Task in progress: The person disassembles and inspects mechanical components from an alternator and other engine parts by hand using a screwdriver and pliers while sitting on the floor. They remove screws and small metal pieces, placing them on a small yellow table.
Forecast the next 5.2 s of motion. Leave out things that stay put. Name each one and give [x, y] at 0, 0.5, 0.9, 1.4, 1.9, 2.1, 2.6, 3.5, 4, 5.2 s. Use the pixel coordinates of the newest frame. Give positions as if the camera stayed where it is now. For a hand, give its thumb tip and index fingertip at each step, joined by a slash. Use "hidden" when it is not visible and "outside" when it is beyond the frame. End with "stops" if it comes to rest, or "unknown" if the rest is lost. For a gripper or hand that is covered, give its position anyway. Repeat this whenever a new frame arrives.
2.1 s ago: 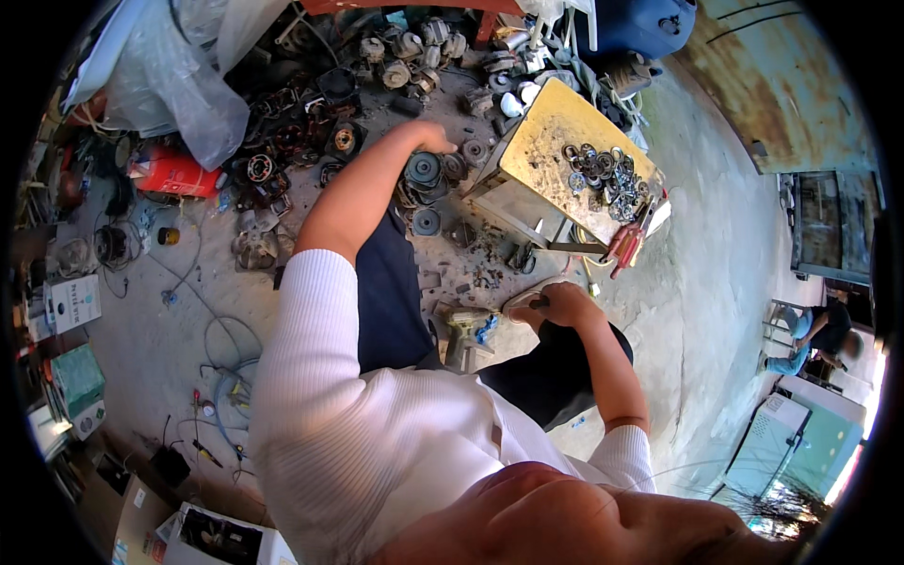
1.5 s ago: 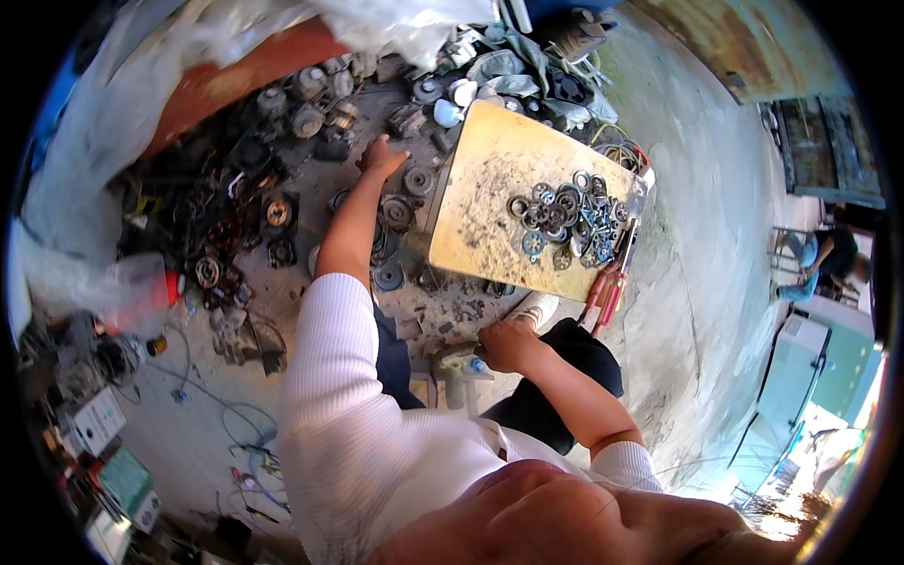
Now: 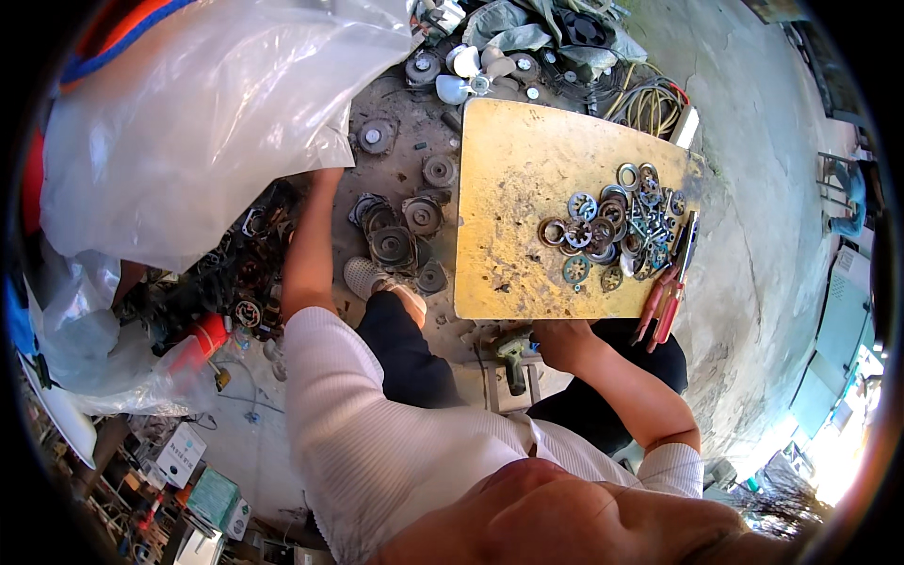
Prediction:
round grey metal motor: [376, 137] [389, 133] [404, 131] [387, 152] [369, 154] [333, 193] [431, 347] [487, 311] [493, 308] [505, 318]
black-handled screwdriver: hidden hidden hidden hidden hidden hidden [570, 342] [557, 322] [545, 325] [562, 370]
left hand: [334, 138]/[323, 128] [397, 142]/[372, 124] [413, 143]/[375, 126] [395, 162]/[373, 134] [370, 152]/[351, 152] [320, 192]/[328, 187] [394, 345]/[427, 322] [461, 291]/[485, 289] [474, 290]/[490, 287] [501, 301]/[501, 289]
right hand: [543, 339]/[531, 309] [542, 338]/[529, 308] [539, 340]/[531, 305] [541, 341]/[531, 308] [546, 355]/[543, 345] [544, 362]/[544, 351] [565, 360]/[557, 342] [555, 342]/[558, 321] [560, 351]/[559, 331] [562, 387]/[563, 361]

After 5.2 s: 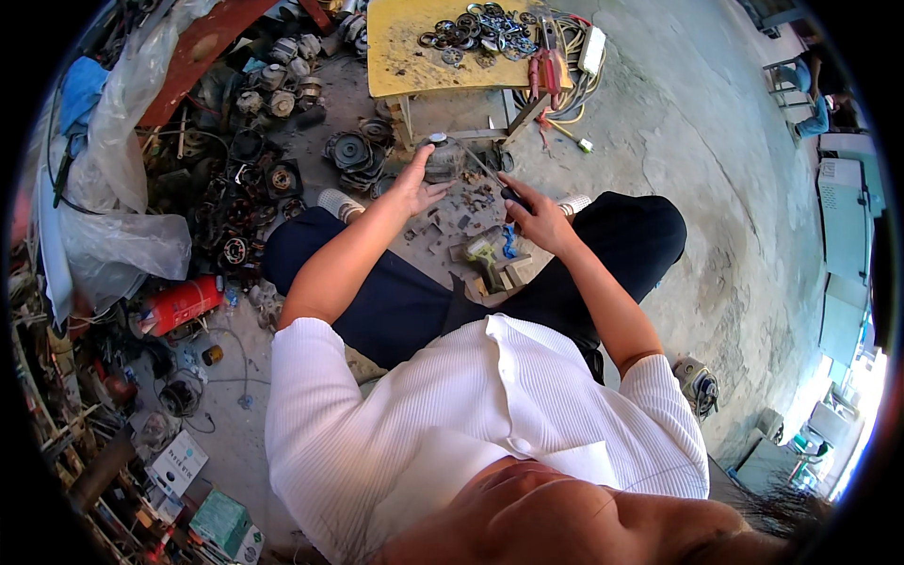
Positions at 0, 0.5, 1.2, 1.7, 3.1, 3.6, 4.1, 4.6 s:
round grey metal motor: [442, 162] [450, 163] [464, 140] [473, 132] [452, 152] [452, 151] [466, 156] [473, 143]
black-handled screwdriver: [501, 185] [504, 183] [514, 196] [552, 187] [523, 166] [526, 172] [525, 180] [523, 172]
left hand: [433, 144]/[441, 157] [443, 145]/[442, 152] [462, 148]/[436, 133] [420, 110]/[472, 113] [459, 171]/[433, 147] [458, 169]/[424, 141] [468, 161]/[457, 144] [444, 120]/[476, 128]
right hand: [508, 202]/[500, 178] [513, 196]/[499, 177] [524, 224]/[520, 193] [560, 211]/[557, 180] [533, 188]/[521, 170] [526, 189]/[519, 171] [526, 191]/[527, 173] [525, 192]/[528, 166]

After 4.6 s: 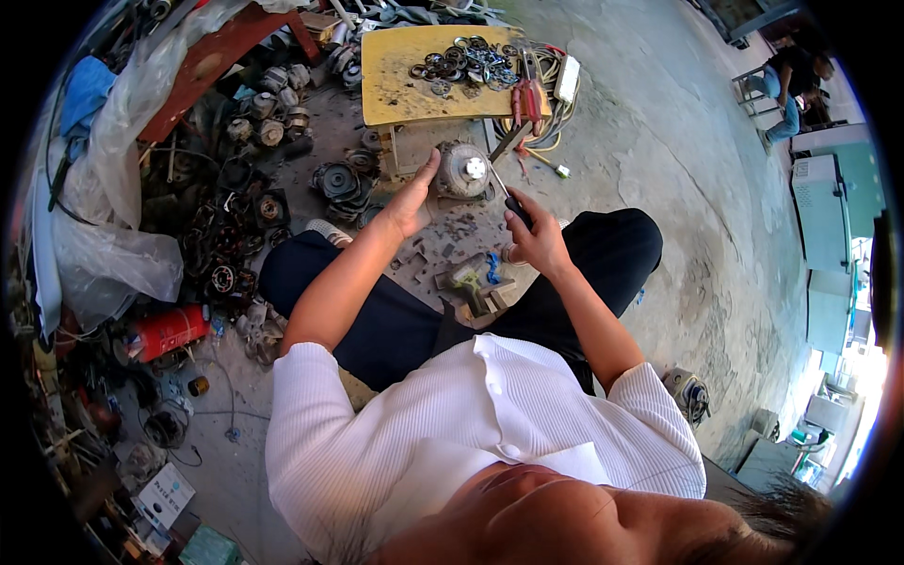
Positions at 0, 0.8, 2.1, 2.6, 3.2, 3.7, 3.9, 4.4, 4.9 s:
round grey metal motor: [460, 169] [432, 153] [438, 184] [441, 189] [420, 195] [402, 148] [368, 87] [337, 85] [354, 82]
black-handled screwdriver: [507, 196] [510, 200] [483, 206] [461, 187] [512, 222] [559, 134] [570, 60] [450, 107] [499, 92]
left hand: [434, 148]/[462, 156] [402, 131]/[443, 141] [440, 153]/[439, 163] [431, 161]/[443, 172] [423, 161]/[418, 179] [397, 133]/[410, 127] [343, 74]/[370, 66] [307, 59]/[340, 65] [324, 55]/[353, 63]
right hand: [510, 214]/[511, 190] [527, 224]/[517, 201] [494, 226]/[483, 205] [465, 204]/[463, 187] [516, 232]/[520, 215] [563, 159]/[558, 140] [569, 86]/[570, 66] [465, 132]/[458, 104] [507, 113]/[508, 89]

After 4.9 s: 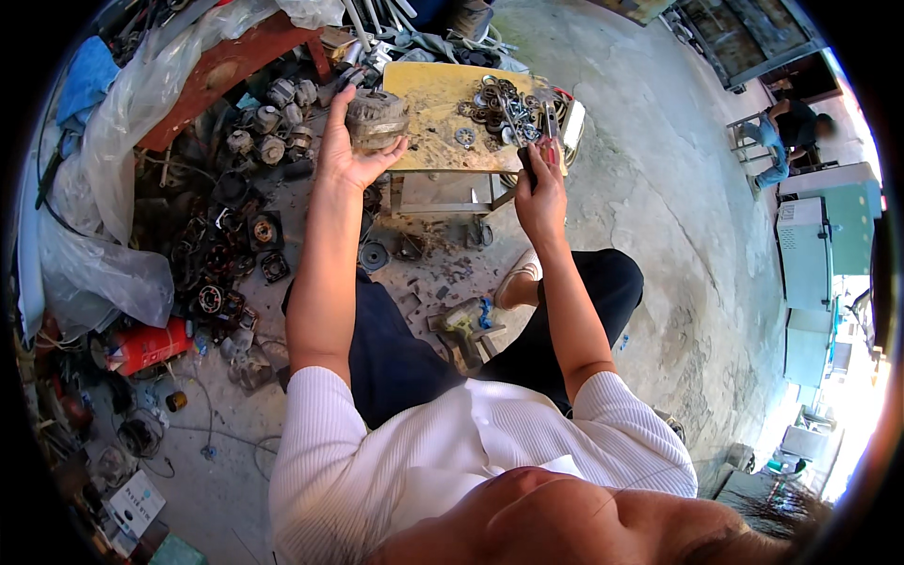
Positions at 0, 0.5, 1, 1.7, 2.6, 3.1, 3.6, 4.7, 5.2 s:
round grey metal motor: [377, 120] [364, 123] [377, 121] [379, 119] [383, 119] [374, 122] [359, 118] [350, 121] [358, 123]
black-handled screwdriver: [521, 148] [506, 186] [552, 156] [515, 131] [525, 148] [535, 183] [476, 179] [474, 188] [515, 172]
left hand: [351, 86]/[377, 97] [338, 89]/[364, 100] [353, 86]/[376, 99] [354, 84]/[376, 96] [358, 84]/[379, 97] [349, 87]/[371, 100] [333, 86]/[359, 97] [322, 88]/[351, 98] [333, 88]/[360, 102]
right hand: [527, 171]/[531, 146] [523, 213]/[517, 183] [560, 182]/[559, 153] [519, 139]/[518, 122] [533, 163]/[532, 144] [542, 202]/[540, 177] [493, 205]/[494, 180] [495, 208]/[487, 185] [529, 201]/[526, 175]

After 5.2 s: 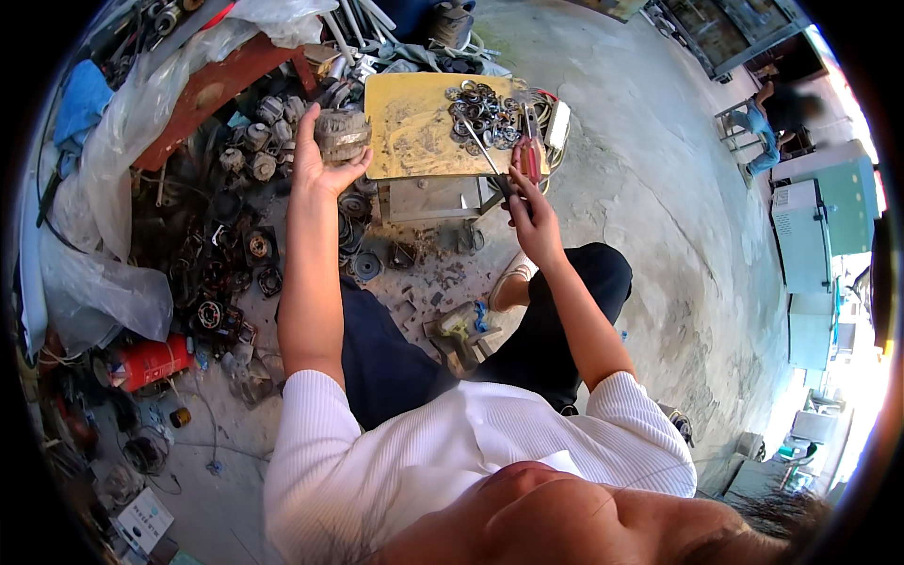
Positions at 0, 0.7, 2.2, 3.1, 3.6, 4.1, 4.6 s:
round grey metal motor: [342, 136] [367, 132] [422, 108] [419, 123] [415, 127] [410, 132] [402, 141]
black-handled screwdriver: [497, 174] [513, 129] hidden [502, 152] stops
pile of metal washers, gears and screws: [487, 116] [472, 129] stops
left hand: [316, 103]/[344, 115] [345, 99]/[367, 113] [451, 124]/[396, 81] [437, 154]/[399, 78] [431, 162]/[401, 79] [422, 163]/[404, 89] [408, 158]/[397, 91]
right hand: [512, 201]/[508, 176] [500, 155]/[508, 130] [441, 148]/[447, 101] [435, 159]/[446, 110] [433, 163]/[444, 115] [547, 105]/[565, 79] [575, 109]/[588, 96]

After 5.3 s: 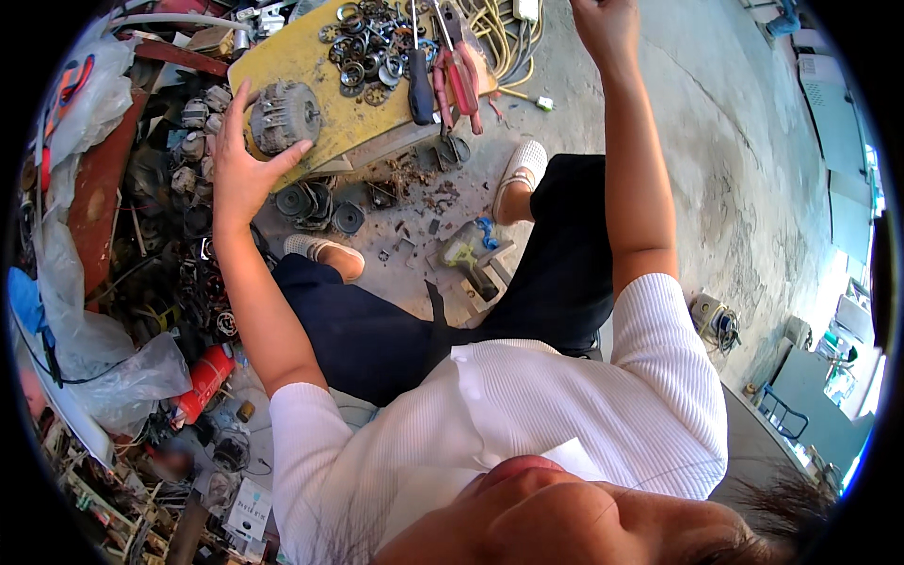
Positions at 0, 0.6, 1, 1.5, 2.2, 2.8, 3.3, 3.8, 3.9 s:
left hand: [303, 142]/[249, 79] [312, 148]/[251, 85] [233, 92]/[189, 84] [157, 187]/[161, 175] [147, 190]/[152, 172] [162, 160]/[172, 146] [187, 150]/[171, 148] [189, 200]/[171, 197] [192, 208]/[173, 203]
right hand: outside [532, 21]/outside [545, 130]/[550, 129] [563, 97]/[572, 91] [545, 164]/[543, 166] [603, 5]/outside outside [702, 48]/[700, 45] [705, 56]/[704, 55]

